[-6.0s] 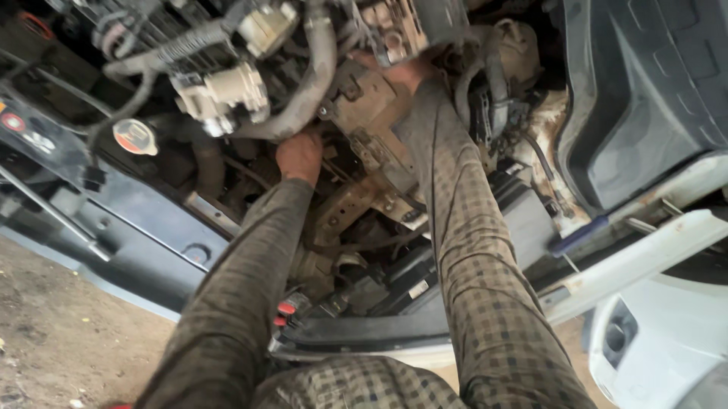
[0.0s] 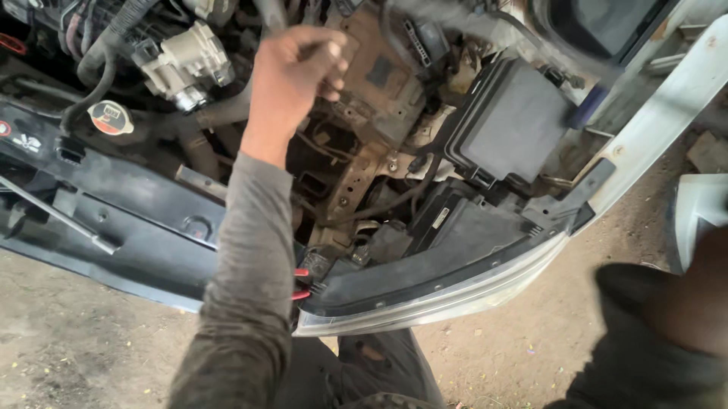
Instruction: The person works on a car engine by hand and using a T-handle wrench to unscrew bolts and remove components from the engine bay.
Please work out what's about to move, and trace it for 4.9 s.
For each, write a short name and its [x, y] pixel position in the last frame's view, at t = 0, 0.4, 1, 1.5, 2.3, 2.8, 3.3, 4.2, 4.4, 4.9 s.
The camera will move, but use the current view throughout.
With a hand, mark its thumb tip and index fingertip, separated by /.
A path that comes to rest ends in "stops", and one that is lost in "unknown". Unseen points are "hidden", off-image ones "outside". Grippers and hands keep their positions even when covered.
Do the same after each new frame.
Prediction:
silver T-handle wrench: [341, 16] [415, 81] [398, 81] [389, 67] [391, 92] [394, 84] [382, 73] [420, 63] [419, 54] [421, 70]
left hand: [329, 53]/[337, 42] [371, 89]/[385, 66] [379, 89]/[395, 65] [385, 100]/[396, 86] [366, 100]/[389, 92] [371, 98]/[388, 92] [355, 61]/[370, 46] [449, 82]/[451, 29] [447, 70]/[416, 27] [397, 76]/[407, 80]

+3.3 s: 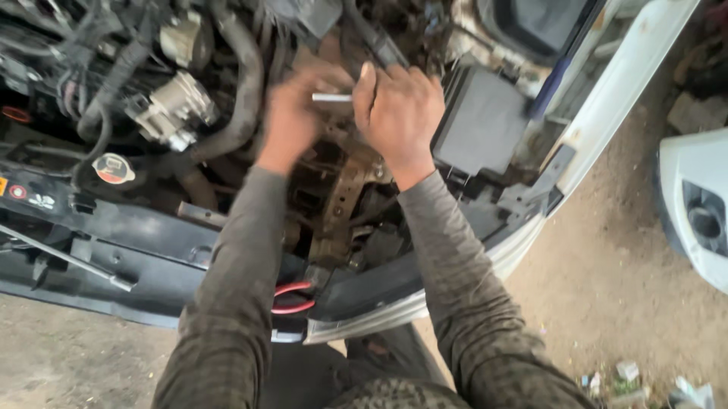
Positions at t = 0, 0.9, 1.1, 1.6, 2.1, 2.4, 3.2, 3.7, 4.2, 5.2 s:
silver T-handle wrench: [350, 99] [382, 86] [381, 78] [388, 87] [356, 102] [350, 90] [370, 95] [363, 106] [369, 107] [353, 121]
left hand: [326, 90]/[336, 75] [408, 102]/[406, 53] [407, 89]/[376, 52] [368, 93]/[379, 95] [364, 114]/[373, 106] [358, 96]/[370, 84] [364, 85]/[367, 77] [366, 94]/[362, 103] [371, 84]/[365, 110] [359, 89]/[368, 78]
right hand: [371, 67]/[378, 92] [357, 88]/[371, 79] [364, 91]/[384, 76] [360, 92]/[374, 65] [323, 110]/[341, 82] [334, 107]/[343, 85] [371, 109]/[357, 86] [368, 104]/[368, 77] [369, 116]/[375, 80] [361, 115]/[347, 114]

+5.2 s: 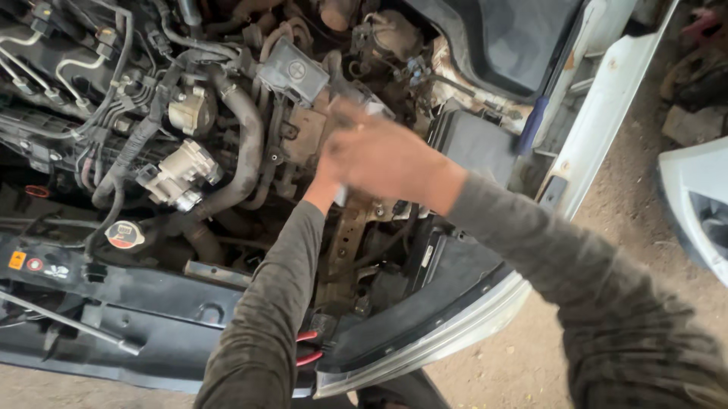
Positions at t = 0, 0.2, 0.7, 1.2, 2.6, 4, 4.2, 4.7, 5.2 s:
silver T-handle wrench: [346, 170] [356, 156] [347, 186] [356, 150] [327, 177] [341, 184] [359, 167] [343, 173] [330, 161]
left hand: [351, 138]/[359, 127] [358, 142]/[366, 134] [355, 149]/[360, 134] [354, 141]/[360, 143] [351, 137]/[351, 157] [353, 145]/[361, 140] [357, 141]/[363, 152] [351, 156]/[353, 142] [353, 157]/[355, 140]
right hand: [350, 169]/[337, 169] [358, 176]/[331, 158] [358, 170]/[344, 174] [345, 177]/[342, 150] [345, 171]/[334, 166] [350, 175]/[329, 177] [358, 170]/[366, 168] [361, 164]/[334, 155] [352, 175]/[337, 164]

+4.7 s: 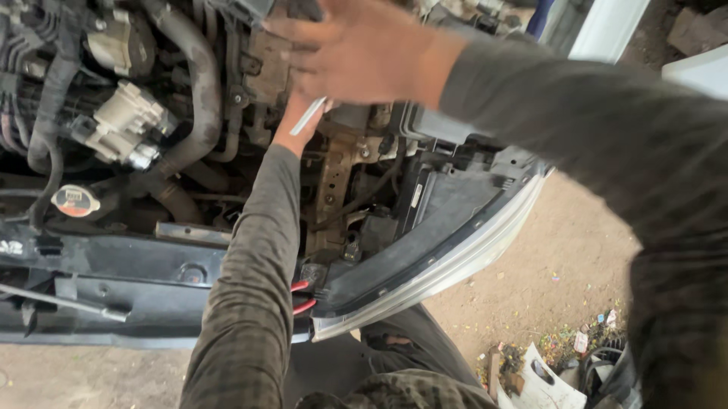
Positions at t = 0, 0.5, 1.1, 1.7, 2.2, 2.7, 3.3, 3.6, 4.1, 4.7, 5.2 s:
silver T-handle wrench: [318, 105] [304, 92] [334, 85] [336, 84] [346, 102] [320, 99] [335, 98] [335, 86] [302, 64] [322, 52] [329, 54]
left hand: [328, 85]/[329, 69] [330, 87]/[331, 66] [335, 76]/[336, 87] [332, 63]/[337, 77] [340, 78]/[335, 75] [334, 68]/[339, 66] [334, 84]/[337, 79] [333, 68]/[343, 88] [315, 61]/[322, 82] [319, 57]/[325, 88] [323, 60]/[331, 86]
right hand: [335, 88]/[301, 78] [327, 103]/[309, 92] [330, 132]/[309, 91] [327, 121]/[326, 96] [345, 95]/[314, 62] [342, 80]/[310, 41] [350, 89]/[295, 44] [321, 78]/outside [332, 134]/[359, 132] [345, 97]/[374, 90] [338, 94]/[358, 76]

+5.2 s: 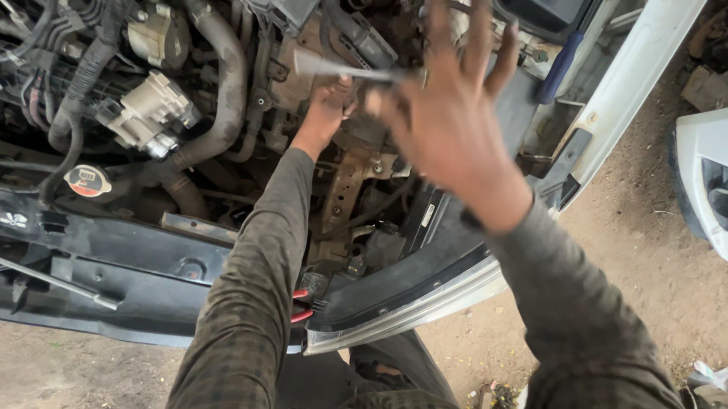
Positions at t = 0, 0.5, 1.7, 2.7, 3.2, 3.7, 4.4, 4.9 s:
silver T-handle wrench: [355, 72] [359, 78] [341, 73] [317, 63] [317, 76] [328, 78] [328, 84] [337, 85]
small metal bolt: hidden hidden hidden [415, 95] [462, 75] [478, 33] hidden hidden
left hand: [348, 76]/[352, 102] [351, 81]/[346, 106] [328, 57]/[332, 94] [335, 67]/[327, 77] [338, 79]/[327, 74] [337, 67]/[335, 80] [345, 84]/[335, 83] [342, 77]/[336, 86]
right hand: [365, 107]/[385, 92] [420, 115]/[432, 120] [326, 110]/[329, 106] [412, 107]/[422, 89] [459, 85]/[475, 59] [479, 36]/[491, 15] [501, 154]/[530, 77] unknown

